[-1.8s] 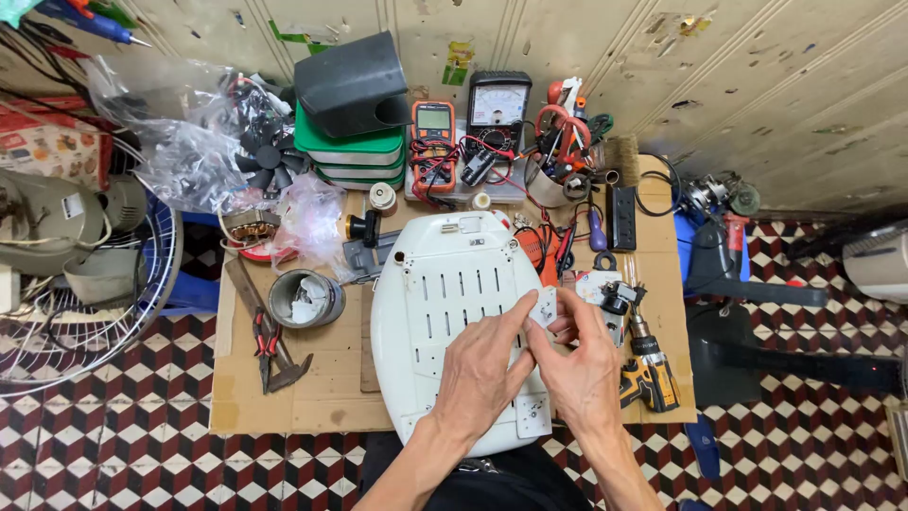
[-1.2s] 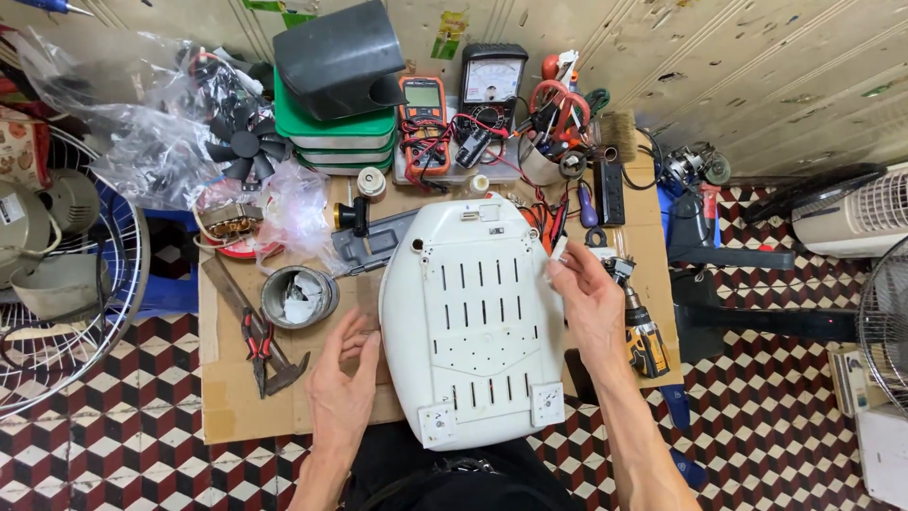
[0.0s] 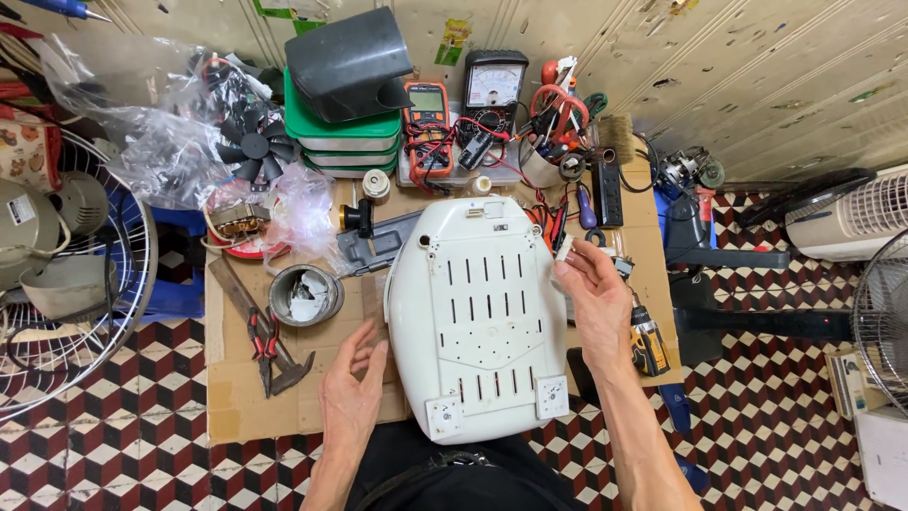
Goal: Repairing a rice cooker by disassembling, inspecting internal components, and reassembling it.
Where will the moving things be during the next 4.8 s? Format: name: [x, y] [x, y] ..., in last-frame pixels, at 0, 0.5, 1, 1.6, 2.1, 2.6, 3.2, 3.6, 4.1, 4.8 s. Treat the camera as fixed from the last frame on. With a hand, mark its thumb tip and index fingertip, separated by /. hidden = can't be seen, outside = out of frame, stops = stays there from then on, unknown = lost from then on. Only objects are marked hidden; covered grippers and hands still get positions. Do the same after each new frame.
white square plastic foot: [565, 248] [545, 270] [539, 293] [537, 299] [534, 305] [535, 309] [503, 303] [504, 305] [499, 308] [486, 307]
white square plastic foot: hidden hidden hidden hidden hidden [303, 282] [370, 281] [383, 281] [369, 280] [308, 270]
left hand: [383, 346]/[369, 322] [307, 333]/[301, 321] [315, 294]/[314, 280] [320, 296]/[315, 296] [317, 293]/[315, 295] [294, 303]/[304, 295] [364, 298]/[368, 284] [371, 294]/[373, 280] [356, 292]/[362, 275] [303, 288]/[304, 275]
right hand: [560, 268]/[574, 243] [536, 289]/[551, 259] [533, 307]/[549, 281] [532, 311]/[550, 288] [529, 316]/[549, 292] [531, 321]/[551, 297] [507, 315]/[519, 287] [508, 317]/[515, 291] [504, 320]/[512, 294] [488, 319]/[497, 297]

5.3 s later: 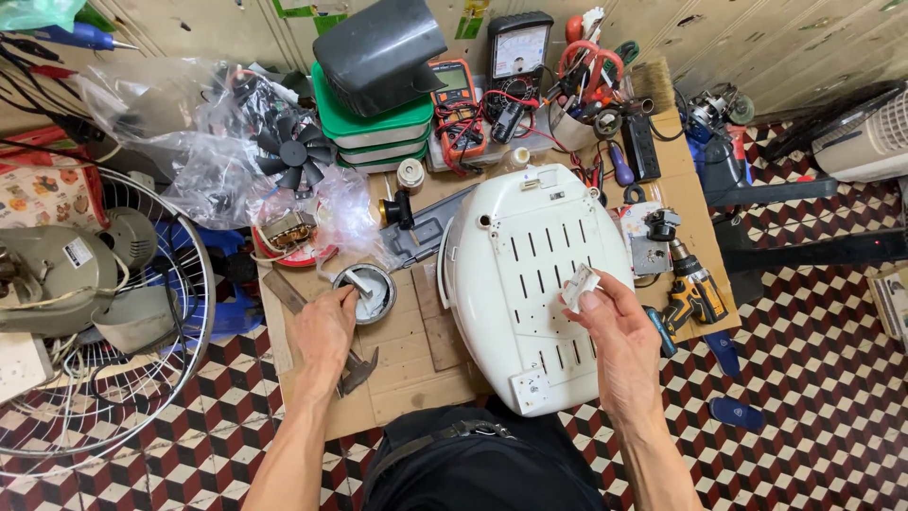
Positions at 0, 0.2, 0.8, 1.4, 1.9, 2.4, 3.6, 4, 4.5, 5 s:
white square plastic foot: [579, 287] [584, 293] [580, 294] [571, 295] [564, 299] [460, 340] [343, 352] [353, 311] [364, 304] [372, 310]
left hand: [353, 293]/[350, 288] [360, 295]/[357, 288] [364, 296]/[360, 292] [365, 295]/[360, 302] [371, 295]/[358, 280] [436, 356]/[430, 329] [335, 358]/[331, 348] [355, 317]/[341, 306] [367, 308]/[354, 292] [374, 322]/[356, 299]
right hand: [589, 297]/[585, 273] [594, 303]/[590, 279] [588, 303]/[584, 282] [579, 303]/[576, 282] [591, 305]/[561, 285] [465, 364]/[470, 308] [487, 369]/[499, 308] [571, 335]/[601, 286] [664, 352]/[699, 320] [676, 382]/[693, 357]

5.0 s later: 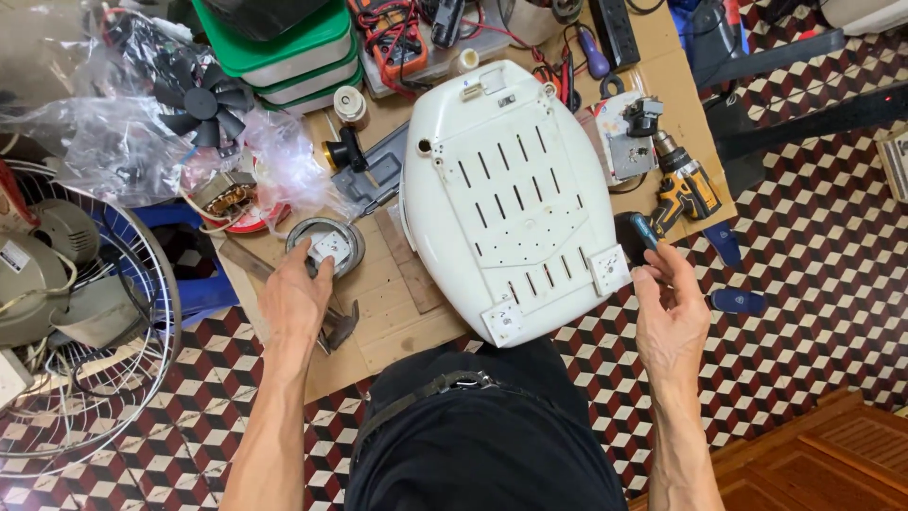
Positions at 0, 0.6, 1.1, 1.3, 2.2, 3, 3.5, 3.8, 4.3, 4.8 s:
white rice cooker: [509, 203] [509, 203] [509, 203] [493, 195] [471, 223] [456, 257] [461, 258] [464, 253] [474, 244] [477, 247]
left hand: [329, 259]/[306, 238] [413, 275]/[394, 251] [497, 254]/[471, 231] [473, 243]/[426, 231] [405, 230]/[421, 238] [385, 316]/[406, 309] [375, 299]/[387, 276] [381, 293]/[385, 271] [390, 294]/[378, 283] [394, 294]/[383, 282]
right hand: [641, 270]/[658, 242] [646, 220]/[656, 186] [706, 175]/[709, 140] [651, 199]/[637, 169] [614, 201]/[590, 172] [574, 182]/[554, 158] [589, 185]/[564, 170] outside outside outside

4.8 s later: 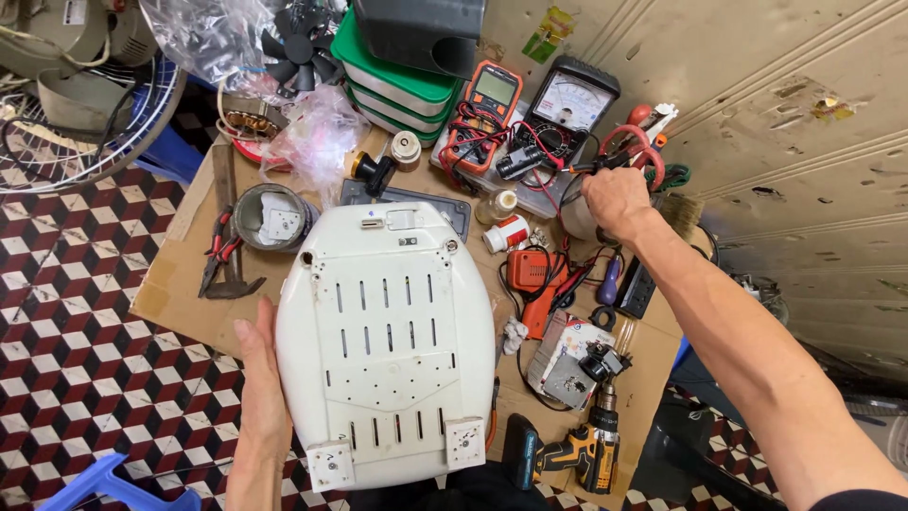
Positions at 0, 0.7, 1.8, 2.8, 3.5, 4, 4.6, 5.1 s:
white rice cooker: [386, 343] [396, 339] [393, 323] [393, 323] [396, 320] [393, 312] [391, 313] [397, 306]
blue and silver marker pen: [593, 168] [631, 185] [405, 377] [669, 473] [394, 304] [387, 291] [391, 292] [427, 318]
small blue marker cap: hidden [596, 176] [340, 387] hidden hidden hidden hidden hidden
left hand: [239, 323]/[272, 302] [234, 359]/[248, 321] [316, 416]/[334, 382] [292, 347]/[306, 377] [292, 313]/[314, 331] [289, 305]/[315, 330] [287, 304]/[313, 329] [293, 304]/[322, 320]
right hand: [599, 196]/[598, 196] [664, 199]/[681, 201] [414, 379]/[407, 367] [642, 433]/[622, 431] [365, 290]/[377, 280] [360, 277]/[369, 272] [366, 277]/[372, 275] [395, 302]/[404, 300]

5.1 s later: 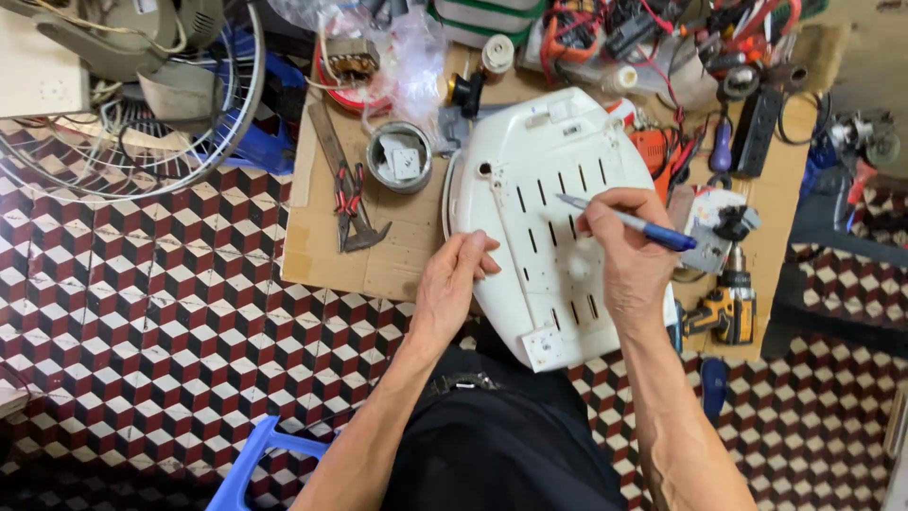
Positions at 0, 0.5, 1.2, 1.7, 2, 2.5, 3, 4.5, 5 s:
white rice cooker: [556, 227] [570, 234] [572, 246] [570, 258] [575, 256] [577, 254] [577, 260] [583, 262] [599, 261]
blue and silver marker pen: [627, 221] [647, 376] [625, 384] [737, 405] [743, 377] [671, 402] [734, 328] [722, 328] [750, 357]
small blue marker cap: hidden hidden [495, 316] hidden hidden hidden hidden hidden [543, 329]
left hand: [478, 238]/[494, 252] [484, 249]/[498, 263] [506, 323]/[511, 311] [511, 316]/[516, 304] [513, 309]/[519, 301] [512, 303]/[517, 299] [512, 309]/[516, 304] [519, 314]/[519, 310] [553, 343]/[553, 313]
right hand: [589, 213]/[594, 210] [629, 358]/[625, 347] [601, 370]/[596, 363] [715, 378]/[718, 367] [720, 354]/[725, 347] [652, 376]/[659, 368] [706, 314]/[699, 311] [686, 318]/[682, 318] [709, 342]/[702, 337]

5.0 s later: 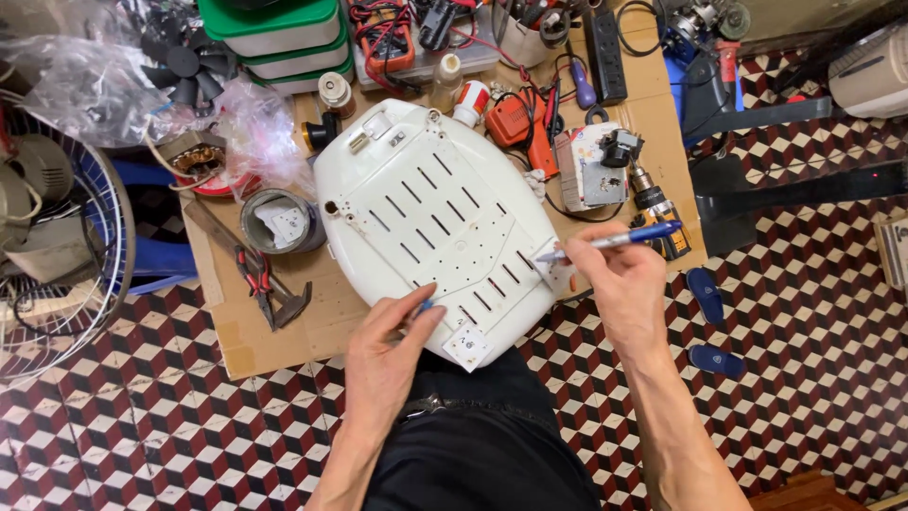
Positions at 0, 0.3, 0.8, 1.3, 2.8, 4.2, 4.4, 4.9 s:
blue and silver marker pen: [610, 243] [549, 265] [530, 263] [556, 257] hidden hidden hidden hidden
small blue marker cap: [426, 305] [464, 305] [459, 301] [500, 280] hidden hidden hidden hidden
yellow and black cordless drill: [658, 223] [658, 223] [658, 223] [658, 223] [658, 223] [804, 243] [817, 323] [641, 394]
left hand: [437, 314]/[431, 288] [478, 318]/[471, 295] [473, 312]/[467, 292] [505, 294]/[497, 276] [398, 323]/[364, 306] [471, 355]/[434, 328] [473, 351]/[438, 318] [474, 346]/[436, 322]
right hand: [572, 247]/[568, 245] [521, 268]/[510, 271] [501, 274]/[495, 271] [518, 265]/[514, 265] [606, 95]/[606, 93] [813, 233]/[782, 241] [867, 291]/[833, 277] [620, 419]/[619, 377]

